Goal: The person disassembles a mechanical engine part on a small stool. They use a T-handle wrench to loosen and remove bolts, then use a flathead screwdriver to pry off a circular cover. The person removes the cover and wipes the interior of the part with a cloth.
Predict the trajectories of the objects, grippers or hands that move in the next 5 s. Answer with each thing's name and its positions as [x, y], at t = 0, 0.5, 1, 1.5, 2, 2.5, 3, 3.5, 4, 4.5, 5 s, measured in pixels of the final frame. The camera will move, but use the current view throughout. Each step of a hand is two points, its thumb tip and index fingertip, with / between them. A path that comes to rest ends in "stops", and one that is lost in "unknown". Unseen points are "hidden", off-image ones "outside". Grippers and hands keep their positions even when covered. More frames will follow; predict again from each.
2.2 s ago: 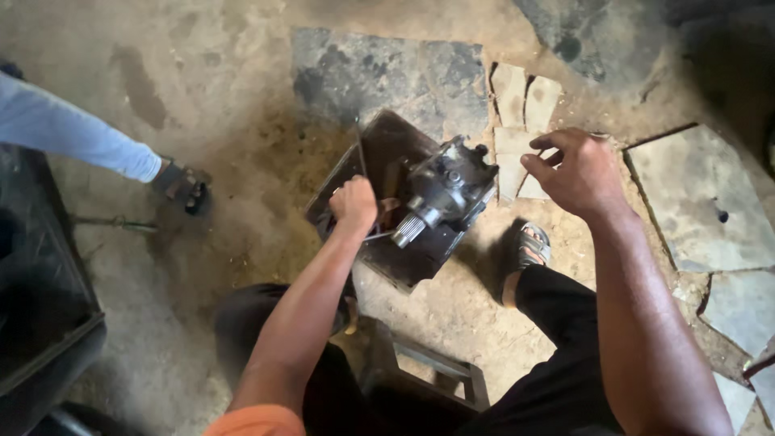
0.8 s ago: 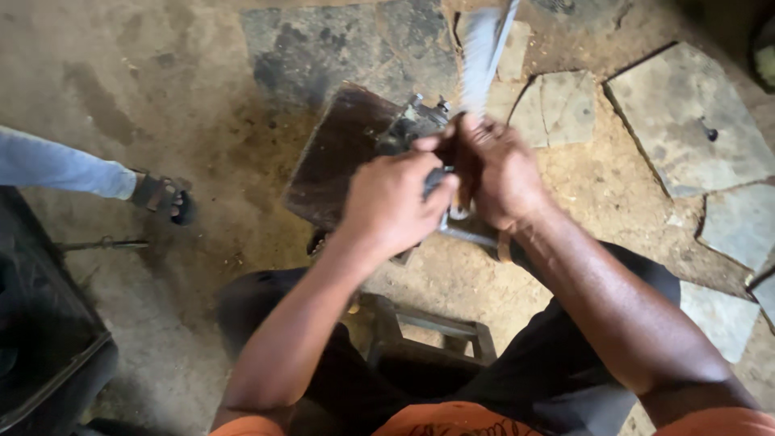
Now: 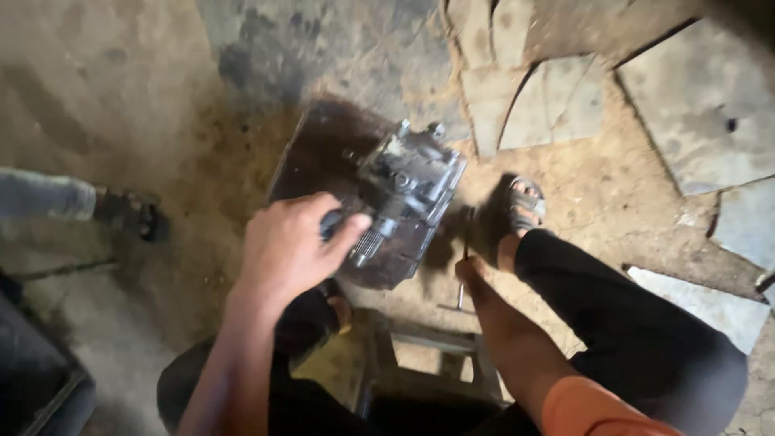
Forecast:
dark metal gearbox housing: [406, 182] [417, 189] [373, 228] [356, 251] [351, 266] [339, 326] [334, 301] [340, 300] [338, 305] [335, 298] [329, 322]
T-handle wrench: [464, 260] [437, 377] stops
dark grey-blue cloth: [332, 224] [344, 244] [353, 257] [352, 268] [327, 284] [305, 299] [317, 334] [300, 304] [303, 290] [300, 280] [287, 309]
left hand: [365, 225]/[338, 225] [398, 253]/[361, 238] [375, 269]/[351, 256] [376, 281]/[356, 263] [378, 276]/[367, 259] [305, 241]/[319, 248] [346, 304]/[327, 263] [330, 300]/[320, 261] [334, 318]/[316, 270] [326, 299]/[307, 265] [309, 309]/[299, 296]
right hand: [439, 230]/[441, 237] [464, 108]/[450, 111] [380, 182]/[380, 169] [364, 219]/[363, 201] [332, 279]/[331, 265] [344, 295]/[337, 268] [344, 284]/[350, 265] [366, 243]/[367, 219] [372, 242]/[373, 224] [383, 266]/[387, 262] [377, 289]/[384, 274]

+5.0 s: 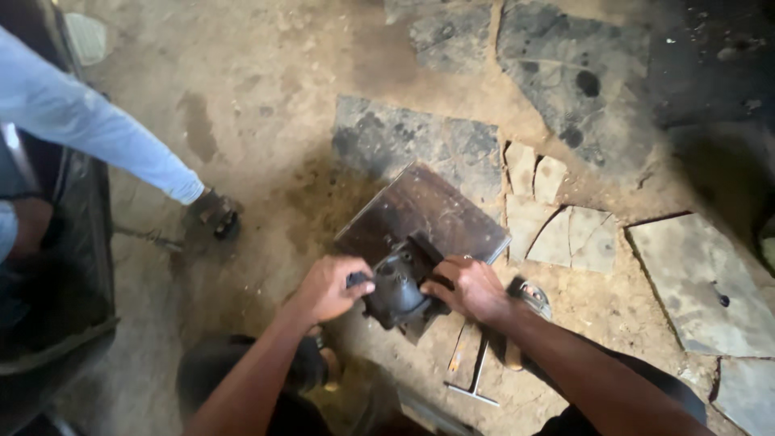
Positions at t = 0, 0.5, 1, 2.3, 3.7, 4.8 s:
dark metal gearbox housing: [397, 286] [400, 279] [401, 276] [399, 263] [405, 253] [405, 255]
dark grey-blue cloth: [356, 281] [367, 282] [345, 306] [348, 273] [329, 247] [328, 250]
left hand: [372, 286]/[368, 275] [368, 285]/[361, 277] [384, 287]/[367, 275] [391, 217]/[380, 226] [392, 218]/[388, 211] [393, 219]/[388, 213]
right hand: [428, 287]/[436, 278] [429, 283]/[428, 272] [437, 284]/[435, 277] [424, 255]/[433, 249] [431, 258]/[428, 246] [435, 261]/[431, 249]

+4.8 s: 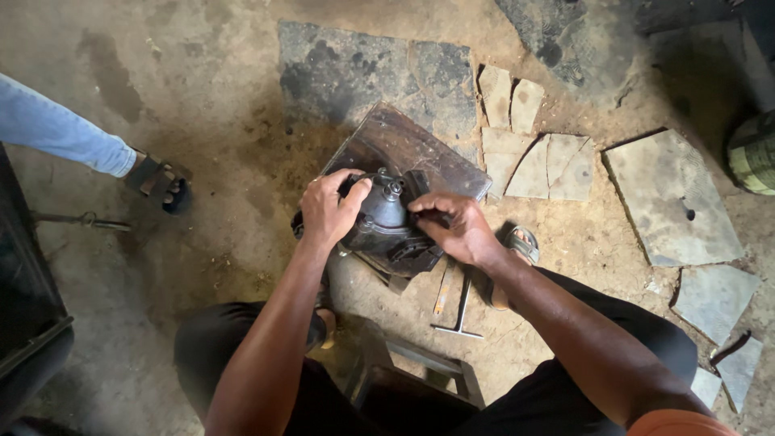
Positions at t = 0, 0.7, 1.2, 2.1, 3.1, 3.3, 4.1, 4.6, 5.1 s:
dark grey-blue cloth: [299, 224] [300, 225] [301, 225] [301, 225] [326, 241] [326, 182] [322, 225] [263, 179] [278, 179]
small metal bolt: hidden hidden hidden hidden [468, 195] [464, 202] [455, 200] stops
left hand: [368, 182]/[361, 176] [367, 181]/[361, 175] [369, 181]/[361, 175] [369, 181]/[363, 175] [343, 170]/[342, 168] [345, 173]/[338, 166] [336, 166]/[337, 161] [345, 169]/[328, 170] [348, 174]/[336, 177]
right hand: [418, 223]/[412, 210] [416, 220]/[412, 211] [417, 223]/[417, 211] [417, 221]/[414, 211] [459, 200]/[459, 188] [451, 203]/[452, 190] [447, 211]/[454, 187] [447, 206]/[450, 191] [442, 202]/[451, 181]

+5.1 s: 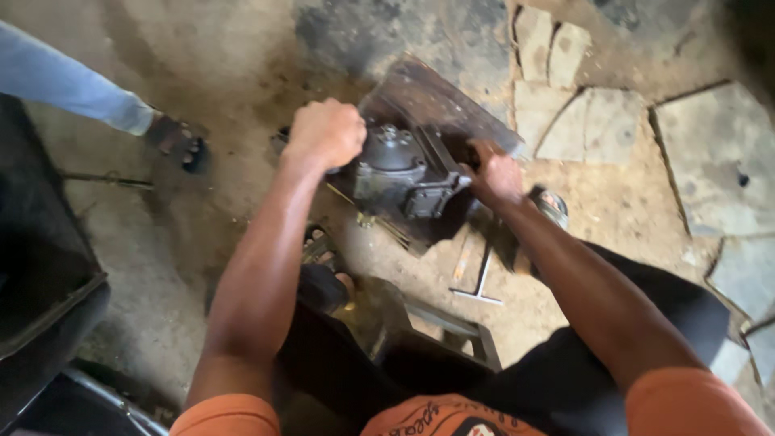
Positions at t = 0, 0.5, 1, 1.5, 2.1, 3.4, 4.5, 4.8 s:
dark grey-blue cloth: [286, 138] [306, 174] [310, 176] [303, 176] [393, 247] [417, 289] stops
small metal bolt: [472, 161] [476, 157] [463, 157] [451, 156] stops
left hand: [359, 134]/[348, 137] [344, 129]/[342, 120] [348, 134]/[352, 131] [343, 132]/[341, 126] [370, 151]/[383, 134] [363, 151]/[341, 167] [366, 167]/[340, 159] [360, 158]/[354, 156]
right hand: [462, 167]/[472, 144] [464, 173]/[473, 141] [449, 148]/[450, 137] [393, 296]/[389, 279] [383, 272]/[372, 250] [423, 299]/[421, 287] stops

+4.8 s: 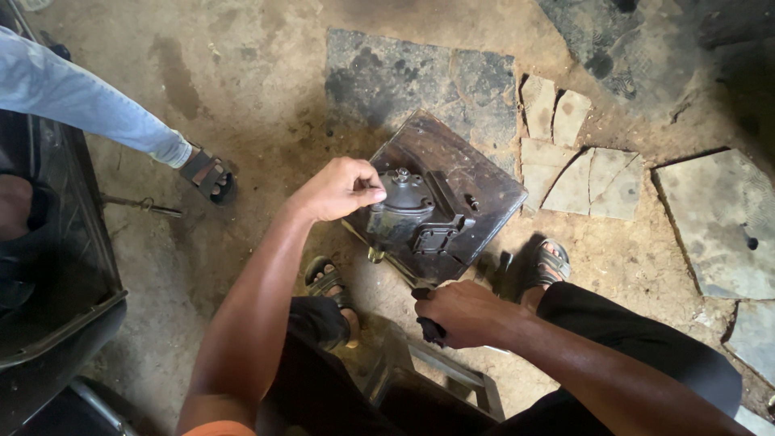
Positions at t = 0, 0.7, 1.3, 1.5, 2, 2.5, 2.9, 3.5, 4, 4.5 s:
dark metal gearbox housing: [409, 213] [409, 213] [409, 213] [409, 213] [409, 213] [409, 213] [409, 213] [409, 213] [409, 213] [393, 204]
flat steel blade with yellow end: [472, 300] [472, 300] [472, 300] [472, 300] [472, 300] [472, 300] [493, 269] [531, 212] [570, 152] [447, 91]
dark grey-blue cloth: [429, 322] [429, 324] [429, 322] [430, 322] [453, 243] [326, 152] [324, 155] [341, 156] [344, 178] [378, 162]
left hand: [385, 197]/[379, 195] [389, 199]/[380, 192] [381, 199]/[380, 196] [389, 204]/[366, 194] [474, 235]/[489, 219] [333, 158]/[334, 137] [339, 164]/[338, 148] [344, 160]/[337, 144] [354, 152]/[361, 148] [392, 165]/[395, 162]
right hand: [440, 331]/[437, 320] [439, 331]/[437, 321] [441, 330]/[437, 319] [432, 332]/[433, 322] [458, 252]/[447, 238] [496, 294]/[499, 292] [462, 299]/[471, 303] [511, 265]/[513, 271] [539, 192]/[545, 194] [415, 141]/[418, 134]

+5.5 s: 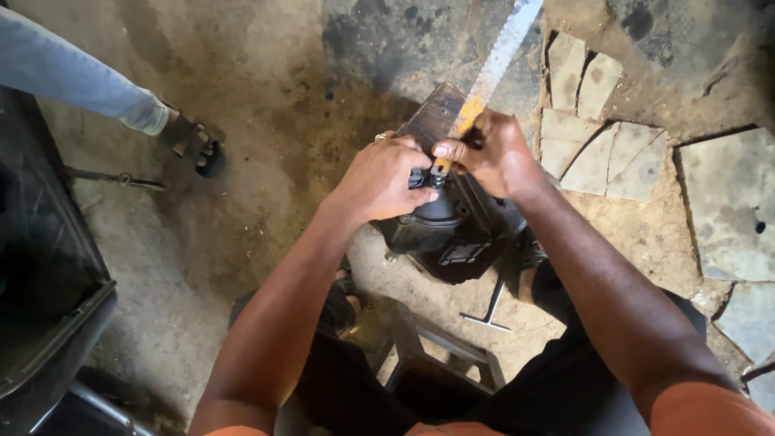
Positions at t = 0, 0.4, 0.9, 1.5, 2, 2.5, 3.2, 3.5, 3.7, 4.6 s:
dark metal gearbox housing: [442, 220] [441, 221] [436, 217] [437, 217] [430, 213] [426, 208] [413, 211] [414, 211] [412, 214] [427, 205]
flat steel blade with yellow end: [487, 82] [480, 70] [497, 83] [557, 63] [510, 155] [495, 169] [507, 183] stops
dark grey-blue cloth: [418, 178] [410, 168] [377, 160] [371, 166] [366, 160] [361, 155] [347, 192] [358, 172] [345, 178] [614, 160]
left hand: [429, 200]/[425, 172] [424, 179]/[423, 165] [392, 166]/[393, 158] [395, 173]/[396, 166] [396, 166]/[385, 155] [396, 161]/[389, 148] [382, 164]/[378, 149] [361, 174]/[365, 159] [378, 136]/[374, 122] [400, 198]/[390, 186]
right hand: [438, 155]/[449, 143] [439, 149]/[444, 136] [443, 158]/[443, 157] [489, 125]/[506, 142] [508, 206]/[526, 202] [500, 208]/[514, 199] [415, 199]/[418, 186] [399, 200]/[414, 184] [399, 195]/[408, 169] [626, 157]/[634, 128]

